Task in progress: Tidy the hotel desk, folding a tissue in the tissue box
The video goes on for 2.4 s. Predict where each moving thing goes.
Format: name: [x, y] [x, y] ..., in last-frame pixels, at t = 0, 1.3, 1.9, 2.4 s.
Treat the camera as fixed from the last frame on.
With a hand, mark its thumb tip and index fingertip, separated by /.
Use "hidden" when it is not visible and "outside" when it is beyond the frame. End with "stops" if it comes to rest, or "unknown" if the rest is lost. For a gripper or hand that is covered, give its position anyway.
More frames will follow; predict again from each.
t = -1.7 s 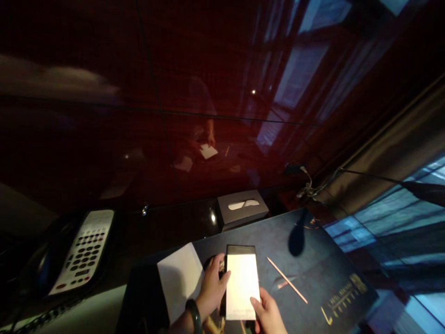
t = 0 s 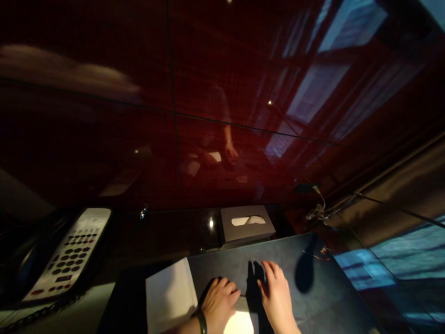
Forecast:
dark gray tissue box: [248, 225] [248, 225] [248, 225] [301, 252]
stack of white tissues: [170, 297] [255, 232] [240, 229] [242, 228]
left hand: [237, 315]/[241, 296] [249, 214]/[243, 210] [230, 227]/[223, 225] [224, 227]/[223, 223]
right hand: [262, 281]/[261, 264] [283, 232]/[263, 228] [282, 247]/[277, 231] [293, 267]/[287, 248]

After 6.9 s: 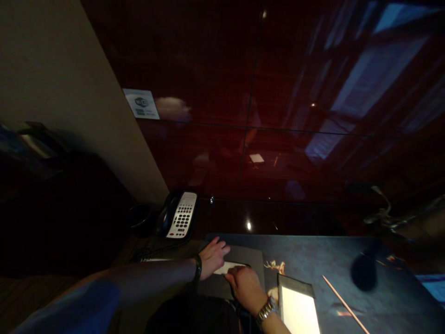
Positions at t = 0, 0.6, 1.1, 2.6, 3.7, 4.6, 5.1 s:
single white tissue: hidden [220, 262] [222, 260] [230, 253] [186, 222] outside outside
left hand: [222, 260]/[223, 265] [216, 250]/[217, 243] [218, 241]/[217, 228] [227, 231]/[229, 224] [184, 194]/[187, 185] [133, 298]/[140, 244] outside/[178, 301]
right hand: [227, 274]/[229, 281] [232, 253]/[228, 256] [242, 257]/[235, 252] [234, 276]/[225, 262] [218, 289]/[212, 269] [205, 317]/[219, 260] outside

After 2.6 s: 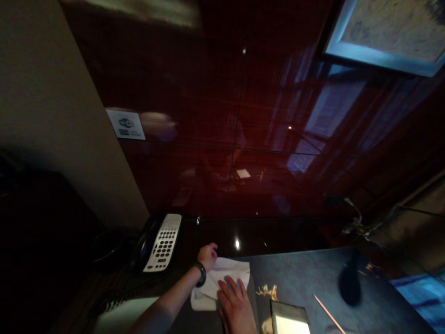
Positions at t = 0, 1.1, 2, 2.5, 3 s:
single white tissue: [219, 283] [172, 255] outside outside [199, 307]
left hand: [215, 256]/[217, 248] [171, 223]/[173, 211] outside/[119, 296] outside [191, 298]/[195, 302]
right hand: [224, 312]/[214, 295] [205, 333]/[199, 307] outside/[209, 296] outside [206, 289]/[207, 289]

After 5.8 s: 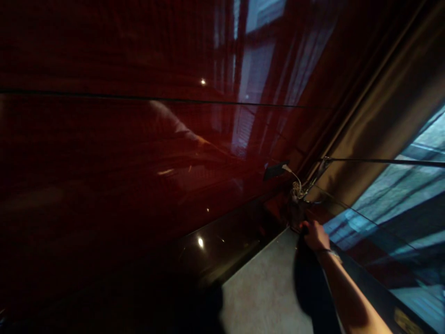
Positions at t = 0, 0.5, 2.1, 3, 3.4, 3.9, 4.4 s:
dark brown cleaning cloth: [299, 219] [337, 331] outside outside outside [359, 297] outside
right hand: [305, 234]/[298, 229] [343, 305]/[329, 289] [327, 284]/[313, 266] unknown

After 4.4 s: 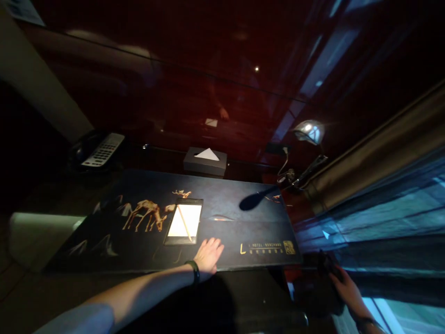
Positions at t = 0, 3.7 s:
left hand: [211, 270]/[222, 250] [171, 239]/[178, 223]

